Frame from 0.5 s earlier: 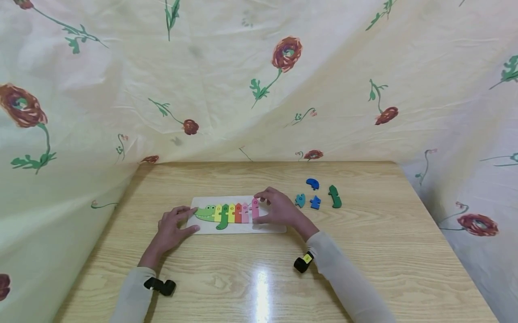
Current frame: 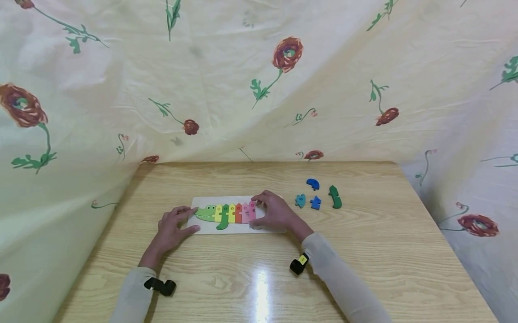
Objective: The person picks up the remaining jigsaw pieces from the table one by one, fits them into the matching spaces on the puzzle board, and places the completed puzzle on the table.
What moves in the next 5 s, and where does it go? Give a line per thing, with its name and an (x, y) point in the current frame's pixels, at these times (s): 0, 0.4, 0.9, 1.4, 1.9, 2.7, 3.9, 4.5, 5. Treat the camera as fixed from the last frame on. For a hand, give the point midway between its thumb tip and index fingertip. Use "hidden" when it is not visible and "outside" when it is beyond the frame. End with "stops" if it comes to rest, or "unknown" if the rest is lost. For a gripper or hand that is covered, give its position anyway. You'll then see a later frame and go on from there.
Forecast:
right hand: (258, 212) (258, 213) (258, 213) (258, 214) (258, 214) (269, 206) (327, 193) (337, 190) (343, 191)

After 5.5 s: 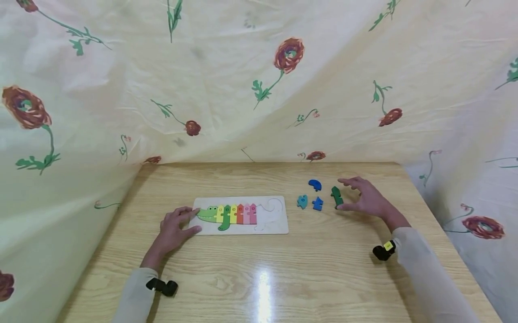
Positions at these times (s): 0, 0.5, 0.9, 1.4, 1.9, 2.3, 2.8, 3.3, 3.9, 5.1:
dark green leg puzzle piece: (338, 197) (338, 197) (338, 197) (338, 197) (340, 198) (341, 197) (338, 195) (330, 194) (314, 196) (283, 204)
right hand: (347, 194) (346, 196) (345, 197) (344, 198) (345, 198) (347, 197) (345, 197) (336, 196) (320, 199) (289, 206)

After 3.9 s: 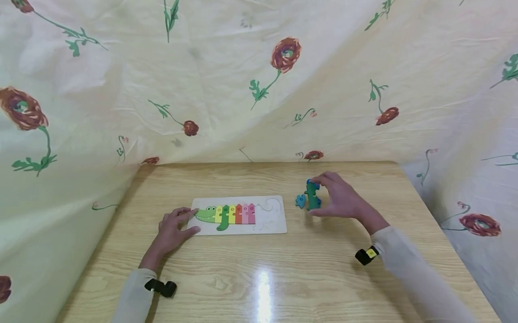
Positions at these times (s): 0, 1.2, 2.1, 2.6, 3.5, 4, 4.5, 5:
dark green leg puzzle piece: (312, 195) (281, 203) (264, 208) (260, 212) (259, 215) stops
right hand: (318, 198) (288, 205) (271, 209) (266, 213) (264, 216) stops

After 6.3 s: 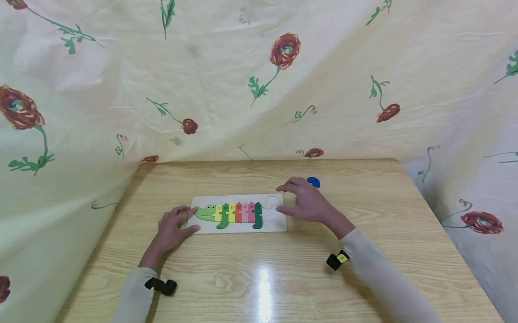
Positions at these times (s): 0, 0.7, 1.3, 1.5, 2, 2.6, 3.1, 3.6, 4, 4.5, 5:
right hand: (286, 201) (320, 194) (331, 195) (332, 196) (329, 201) (326, 202) (325, 202) (326, 203) (326, 203) (325, 200) (320, 196)

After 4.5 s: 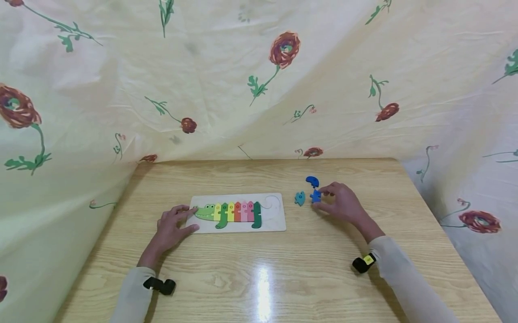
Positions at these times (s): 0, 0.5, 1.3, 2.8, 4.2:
blue notched puzzle piece: (316, 196) (311, 193) (291, 195) (267, 209) (264, 213)
right hand: (324, 199) (319, 196) (300, 199) (275, 213) (273, 215)

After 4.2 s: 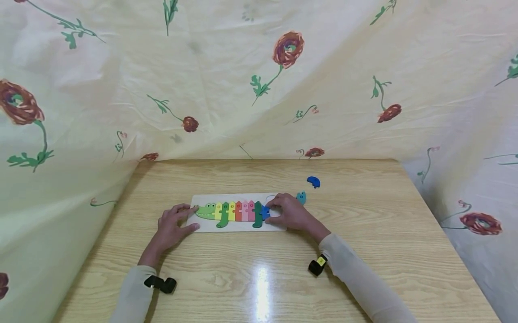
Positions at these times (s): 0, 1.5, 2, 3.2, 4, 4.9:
right hand: (274, 215) (289, 206) (310, 199) stops

